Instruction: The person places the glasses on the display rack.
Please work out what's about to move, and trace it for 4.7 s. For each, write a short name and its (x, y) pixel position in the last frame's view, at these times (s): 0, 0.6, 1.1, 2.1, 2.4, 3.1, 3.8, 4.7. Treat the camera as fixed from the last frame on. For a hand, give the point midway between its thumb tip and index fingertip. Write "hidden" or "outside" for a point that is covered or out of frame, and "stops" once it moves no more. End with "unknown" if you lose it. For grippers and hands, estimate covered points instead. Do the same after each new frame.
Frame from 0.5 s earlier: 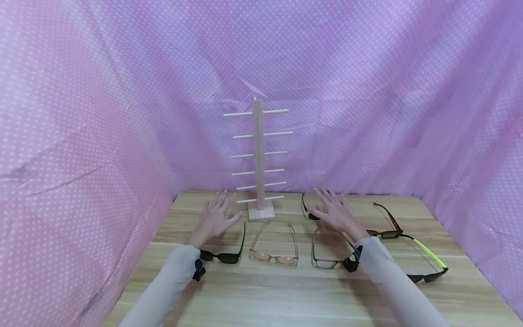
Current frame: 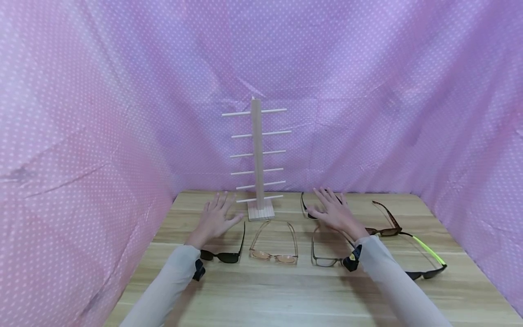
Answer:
wooden glasses display rack: (258, 161) (258, 161) (258, 161) (258, 161) (258, 161) (258, 161) (261, 162) (280, 161)
left hand: (236, 206) (237, 207) (236, 209) (242, 208) (244, 209) (251, 216) (254, 214) (269, 214)

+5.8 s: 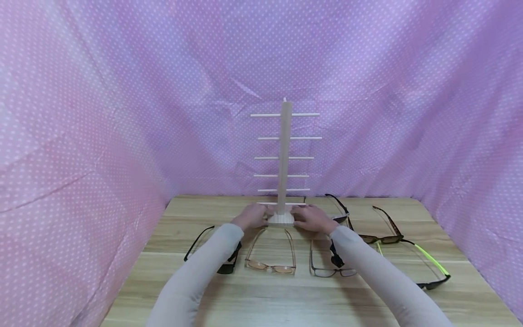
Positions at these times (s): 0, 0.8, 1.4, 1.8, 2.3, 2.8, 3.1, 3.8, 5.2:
amber translucent glasses: (270, 265) (270, 265) (270, 265) (270, 265) (270, 265) (270, 265) (270, 265) (273, 264) (286, 234)
left hand: (270, 222) (269, 223) (268, 216) (262, 222) (258, 254) (254, 264) (254, 266) (251, 267) (262, 235)
right hand: (290, 220) (293, 219) (295, 220) (292, 225) (290, 247) (292, 262) (291, 265) (294, 268) (310, 237)

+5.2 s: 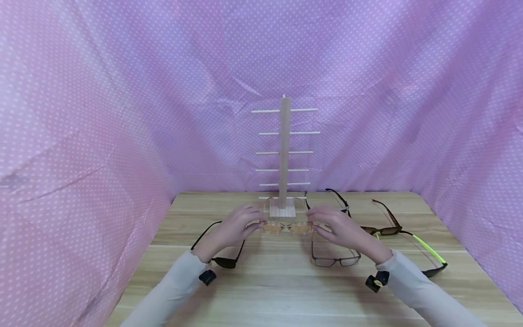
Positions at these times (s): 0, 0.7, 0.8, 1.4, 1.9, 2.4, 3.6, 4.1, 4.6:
amber translucent glasses: (287, 226) (287, 215) (287, 214) (285, 207) (284, 203) (283, 199) stops
left hand: (263, 226) (264, 215) (264, 214) (265, 205) (265, 202) (265, 199) (263, 196) stops
right hand: (310, 228) (305, 216) (304, 215) (302, 206) (302, 201) (300, 199) (300, 196) (302, 196) (308, 197)

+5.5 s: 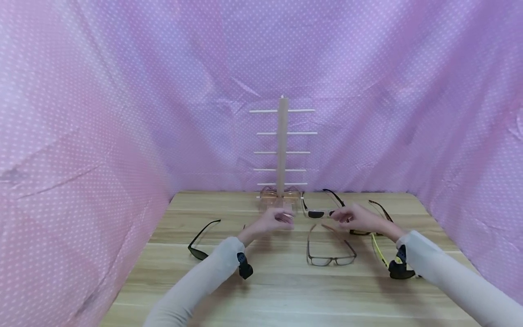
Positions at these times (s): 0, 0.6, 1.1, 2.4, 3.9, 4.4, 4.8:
thin dark-framed clear glasses: (333, 259) (333, 259) (332, 258) (326, 252) (299, 222) (292, 215) (287, 214)
left hand: (293, 224) (308, 248) (312, 258) (303, 251) (274, 220) (267, 214) (263, 211)
right hand: (334, 224) (344, 244) (350, 256) (344, 253) (319, 220) (312, 212) (306, 211)

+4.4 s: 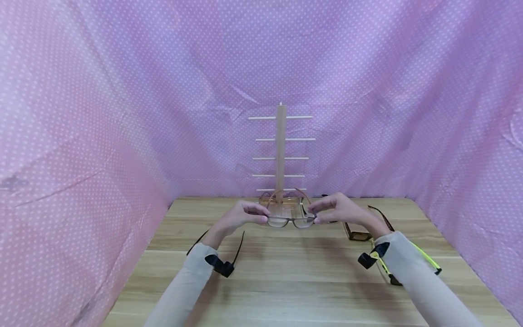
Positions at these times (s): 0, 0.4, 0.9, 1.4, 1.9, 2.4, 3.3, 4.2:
thin dark-framed clear glasses: (291, 220) (286, 219) (281, 214) (283, 208) (283, 202) (283, 198) (280, 191) (279, 192)
left hand: (266, 219) (262, 217) (258, 210) (261, 206) (262, 200) (262, 198) (261, 191) (259, 191)
right hand: (311, 217) (305, 216) (301, 212) (302, 204) (302, 199) (301, 196) (297, 190) (297, 191)

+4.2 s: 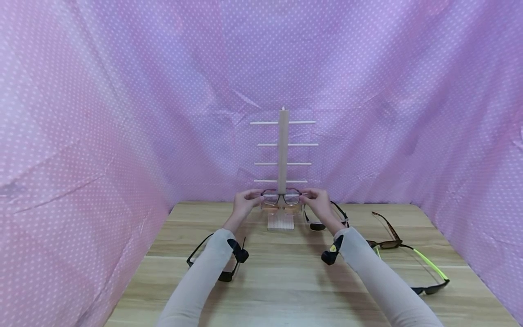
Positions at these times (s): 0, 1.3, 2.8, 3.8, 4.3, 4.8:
left hand: (261, 196) (260, 195) (301, 223) (305, 226) stops
right hand: (299, 196) (301, 196) (348, 213) (345, 219) (343, 220) (343, 223)

